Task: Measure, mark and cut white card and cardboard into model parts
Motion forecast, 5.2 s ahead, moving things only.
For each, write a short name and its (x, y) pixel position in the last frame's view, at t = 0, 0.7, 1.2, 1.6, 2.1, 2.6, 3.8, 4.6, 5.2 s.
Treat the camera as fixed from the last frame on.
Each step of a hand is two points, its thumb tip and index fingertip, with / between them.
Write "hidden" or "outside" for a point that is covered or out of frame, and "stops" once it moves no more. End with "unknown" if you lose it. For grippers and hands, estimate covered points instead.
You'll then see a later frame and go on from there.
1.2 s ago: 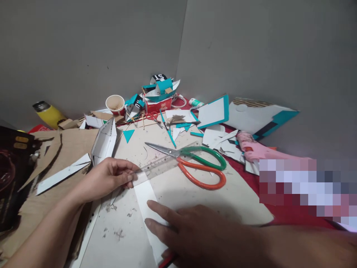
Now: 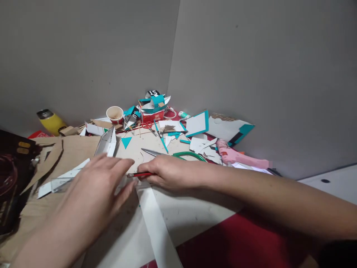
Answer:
red pencil: (142, 175) (182, 157) (176, 175) (175, 168) (182, 165) (188, 174) hidden (188, 194) (176, 190)
right hand: (146, 180)/(142, 185) (163, 151)/(159, 172) (171, 148)/(159, 174) (168, 158)/(157, 173) (165, 171)/(162, 171) (162, 179)/(155, 179) unknown

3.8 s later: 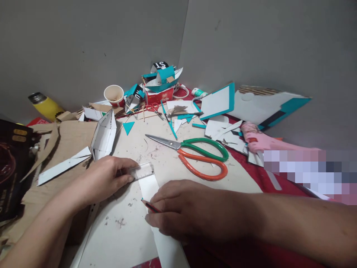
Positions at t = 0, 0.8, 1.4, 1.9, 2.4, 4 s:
red pencil: hidden (200, 194) (184, 185) (182, 187) (182, 190) (203, 178)

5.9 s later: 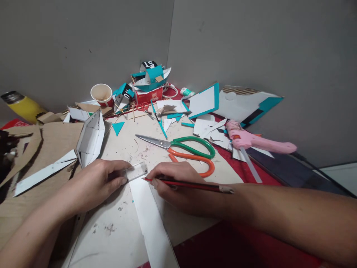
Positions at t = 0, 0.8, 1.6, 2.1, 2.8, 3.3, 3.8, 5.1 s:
red pencil: (187, 185) (196, 181) (188, 188) (196, 179) (185, 187) (182, 190) (179, 190) (179, 187)
right hand: (159, 182)/(148, 184) (163, 178)/(152, 181) (158, 183)/(147, 186) (162, 175)/(154, 180) (157, 182)/(145, 184) (153, 187)/(143, 188) (152, 186)/(142, 188) (152, 184)/(143, 187)

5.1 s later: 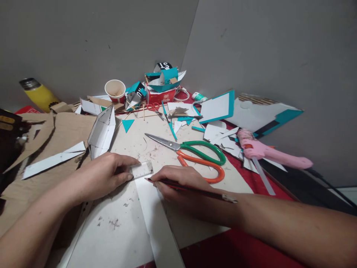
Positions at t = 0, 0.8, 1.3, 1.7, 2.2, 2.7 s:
clear plastic ruler: (141, 169) (135, 171) stops
red pencil: (190, 189) (209, 182) (208, 183) (206, 182) (204, 184) (202, 186)
left hand: (131, 175)/(139, 165) (129, 178)/(133, 176) (127, 179)/(129, 181) (128, 177)/(131, 179) (127, 178)/(131, 177) (126, 178)/(131, 175)
right hand: (161, 183)/(151, 185) (171, 172)/(159, 172) (170, 173)/(158, 174) (169, 173)/(158, 174) (167, 174)/(156, 174) (167, 177)/(154, 175)

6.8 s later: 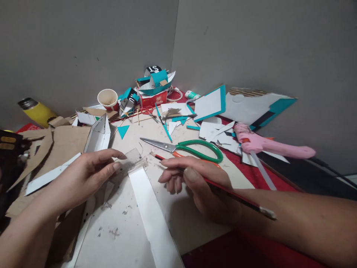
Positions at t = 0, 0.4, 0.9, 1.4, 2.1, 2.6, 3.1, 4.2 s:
clear plastic ruler: (127, 160) (139, 166) (135, 143) (145, 141) (143, 141) (138, 150) (165, 137) (159, 153)
red pencil: (211, 184) (206, 164) (206, 163) (190, 170) (191, 169) (194, 177) (201, 176) (201, 188)
long white card strip: (152, 218) (152, 218) (152, 218) (153, 216) (139, 215) (144, 235) outside outside
left hand: (120, 165)/(123, 161) (127, 175)/(138, 158) (114, 168)/(116, 152) (137, 183)/(130, 173) (134, 161)/(128, 170) (126, 153)/(125, 163) (169, 180)/(157, 180) (167, 215)/(157, 185)
right hand: (182, 170)/(163, 165) (174, 150)/(167, 150) (172, 147)/(172, 156) (167, 154)/(158, 143) (167, 157)/(160, 141) (161, 169)/(153, 169) (166, 175)/(172, 186) (170, 184)/(179, 192)

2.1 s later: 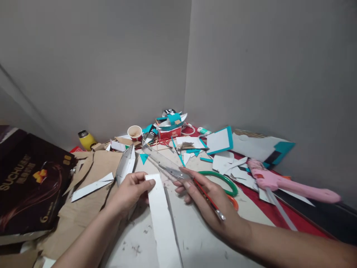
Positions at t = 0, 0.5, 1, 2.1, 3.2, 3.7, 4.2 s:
clear plastic ruler: (166, 167) (163, 173) (183, 166) (178, 176) (180, 179) (174, 177) (183, 179)
red pencil: (204, 194) (207, 201) (212, 199) (211, 208) (221, 212) (214, 198) (249, 178)
long white card strip: (163, 223) (168, 235) outside outside outside outside outside
white card boat hull: (126, 165) (126, 165) (126, 165) (126, 165) (126, 165) (124, 164) (183, 205)
left hand: (159, 180)/(153, 188) (155, 173)/(151, 182) (186, 194)/(177, 197) (185, 226)/(177, 203) (173, 213)/(168, 208) (125, 158)/(120, 153) (174, 212)/(169, 205)
right hand: (185, 181)/(179, 168) (180, 189)/(173, 189) (184, 192)/(188, 202) (186, 199)/(194, 208) (191, 204)/(194, 206) (186, 192)/(188, 194) (207, 166)/(202, 169)

